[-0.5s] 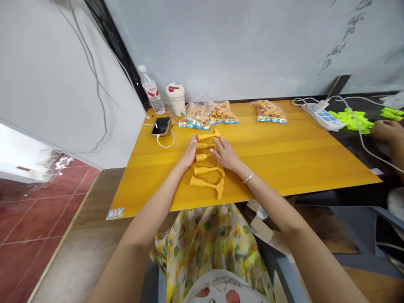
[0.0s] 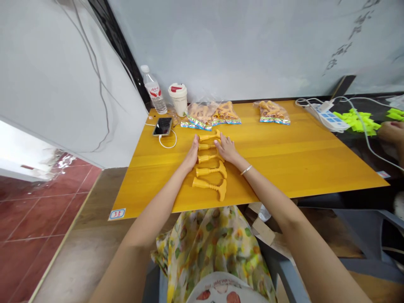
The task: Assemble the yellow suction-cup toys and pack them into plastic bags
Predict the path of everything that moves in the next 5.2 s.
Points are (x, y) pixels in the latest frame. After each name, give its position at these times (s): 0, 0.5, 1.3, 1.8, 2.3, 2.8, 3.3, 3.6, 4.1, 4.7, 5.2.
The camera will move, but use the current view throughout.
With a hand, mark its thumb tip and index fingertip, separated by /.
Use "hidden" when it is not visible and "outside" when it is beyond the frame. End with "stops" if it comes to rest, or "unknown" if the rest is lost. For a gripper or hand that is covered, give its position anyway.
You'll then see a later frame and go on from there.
left hand: (194, 139)/(197, 133) (191, 139)/(195, 134) (212, 160)/(209, 155) (208, 162)/(208, 159) (204, 161)/(206, 158) (195, 148)/(199, 146) (193, 146)/(195, 140) (192, 146)/(195, 139) (199, 142)/(198, 133) (203, 138)/(204, 133) (195, 130)/(198, 138)
right hand: (214, 141)/(219, 133) (210, 147)/(217, 138) (212, 149)/(208, 144) (210, 153)/(207, 148) (210, 151)/(205, 149) (218, 146)/(213, 142) (217, 148)/(210, 144) (216, 149)/(211, 148) (221, 143)/(217, 138) (223, 136)/(221, 137) (224, 139)/(218, 141)

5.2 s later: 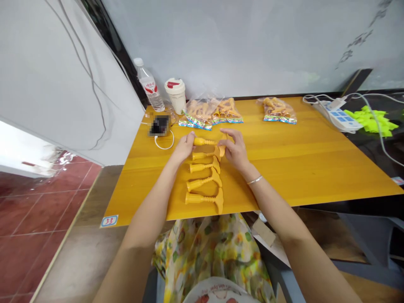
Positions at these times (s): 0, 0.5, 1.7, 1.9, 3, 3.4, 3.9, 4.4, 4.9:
yellow T-handle corkscrew: (218, 144) (216, 139) (230, 138) (236, 138) stops
yellow T-handle corkscrew: (213, 153) (213, 153) (213, 153) (212, 154) (218, 140) (212, 146) (214, 141) (238, 127) (240, 127)
yellow plastic corkscrew sheath: (199, 141) hidden (190, 141) (192, 141) hidden hidden hidden (191, 142) (191, 142)
yellow plastic corkscrew sheath: (198, 156) (198, 156) (198, 156) (197, 156) (202, 145) (191, 145) (194, 142) (181, 131) (183, 133)
right hand: (223, 142)/(217, 143) (221, 142)/(220, 138) (229, 139)/(228, 130) (214, 154)/(211, 145) (218, 143)/(217, 139) (218, 148)/(210, 150) (219, 142)/(217, 136) (242, 127)/(241, 128) (241, 129)/(239, 128)

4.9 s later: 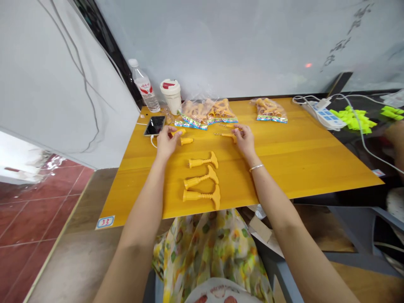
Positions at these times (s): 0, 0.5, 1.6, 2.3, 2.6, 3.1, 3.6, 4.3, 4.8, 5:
yellow T-handle corkscrew: (234, 126) (229, 131) stops
yellow T-handle corkscrew: (211, 160) (211, 160) (211, 160) (211, 156) (211, 154) (212, 144) (211, 141) (212, 141) (223, 142) (227, 144)
yellow plastic corkscrew sheath: (195, 162) (195, 162) (195, 162) (197, 158) (198, 155) (194, 144) (191, 140) (191, 141) (194, 145) (193, 147)
left hand: (180, 132)/(175, 131) (178, 135)/(175, 135) (179, 134)/(178, 136) (197, 140)/(194, 140) (199, 164)/(199, 154) (195, 148)/(197, 143) (190, 130)/(190, 140) (189, 131)/(190, 139) (198, 146)/(195, 143) (194, 150)/(197, 145)
right hand: (236, 128)/(233, 127) (234, 132)/(229, 129) (230, 134)/(225, 131) (209, 156)/(208, 150) (211, 154)/(210, 147) (214, 141)/(213, 136) (217, 144)/(210, 146) (212, 145)/(210, 137) (224, 141)/(226, 139) (231, 141)/(233, 136)

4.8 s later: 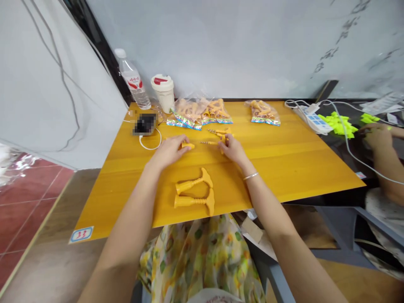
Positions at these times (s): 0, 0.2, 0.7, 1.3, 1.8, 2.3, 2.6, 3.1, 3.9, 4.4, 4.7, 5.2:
yellow T-handle corkscrew: (218, 144) (222, 145) (225, 143) (222, 156) stops
yellow T-handle corkscrew: (203, 178) (203, 178) (203, 178) (200, 178) (209, 147) (209, 142) (208, 144) (231, 132) (227, 143) stops
yellow plastic corkscrew sheath: (183, 187) (183, 187) (183, 187) (183, 185) (192, 143) (191, 141) (186, 142) (172, 127) (185, 159) (182, 159) (181, 158) (182, 154)
left hand: (191, 148)/(189, 144) (187, 151)/(190, 146) (185, 152)/(189, 147) (184, 143)/(186, 140) (195, 148)/(196, 141) (189, 135)/(180, 144) (186, 134)/(177, 144) (170, 123)/(164, 131) (182, 163)/(182, 156) (177, 163)/(177, 157) (176, 160)/(177, 156) (181, 157)/(186, 145)
right hand: (219, 142)/(221, 141) (226, 143)/(228, 138) (230, 143)/(234, 135) (198, 182)/(194, 178) (208, 146)/(210, 139) (211, 147)/(208, 144) (209, 158)/(207, 159) (232, 130)/(232, 124) (228, 145)/(229, 140) (226, 143)/(227, 140) (207, 156)/(206, 153) (198, 207)/(195, 192)

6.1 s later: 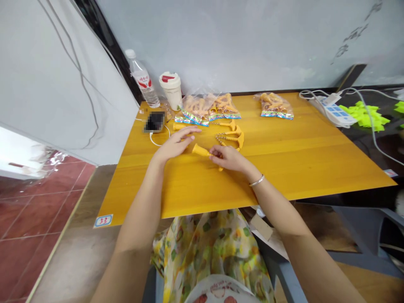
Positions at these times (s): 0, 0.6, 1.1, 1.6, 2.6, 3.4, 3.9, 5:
yellow T-handle corkscrew: (217, 158) (216, 141) (217, 140) (215, 135) (223, 150) (232, 159) (232, 165) (229, 169)
yellow plastic corkscrew sheath: (200, 151) (197, 136) (197, 135) (186, 133) (192, 149) (190, 150) stops
left hand: (194, 139)/(201, 133) (195, 140)/(197, 135) (196, 134)/(196, 133) (180, 121)/(184, 133) (194, 152)/(195, 148) (189, 148)/(194, 144) (188, 144)/(193, 142) (186, 139)/(189, 136)
right hand: (211, 157)/(210, 157) (216, 139)/(217, 136) (216, 139)/(220, 132) (222, 141)/(219, 143) (224, 144)/(226, 140) (236, 157)/(237, 151) (233, 155)/(230, 151) (235, 133)/(234, 130)

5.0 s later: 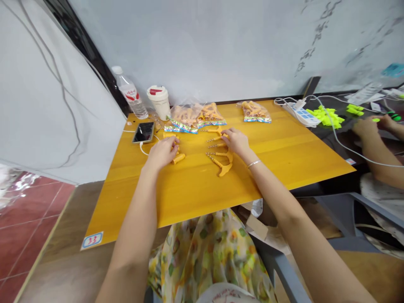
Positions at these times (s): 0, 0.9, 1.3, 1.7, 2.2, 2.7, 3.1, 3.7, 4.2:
yellow T-handle corkscrew: (226, 155) (215, 154) (220, 159) stops
yellow plastic corkscrew sheath: (179, 157) (179, 157) (179, 157) (179, 157) (179, 157) (179, 157) (179, 157) (178, 158) (182, 170)
left hand: (176, 147)/(179, 144) (171, 143)/(174, 138) (169, 142)/(171, 138) (168, 141)/(169, 135) (168, 141)/(169, 136) (167, 140)/(168, 135) (162, 139)/(164, 133) (172, 165)/(169, 157) (180, 175)/(181, 168)
right hand: (222, 138)/(221, 135) (221, 157)/(221, 145) (220, 159)/(218, 148) (208, 166)/(214, 148) (216, 154)/(221, 142) (223, 142)/(222, 137) (238, 132)/(238, 128) (228, 170)/(221, 165) (222, 184)/(220, 180)

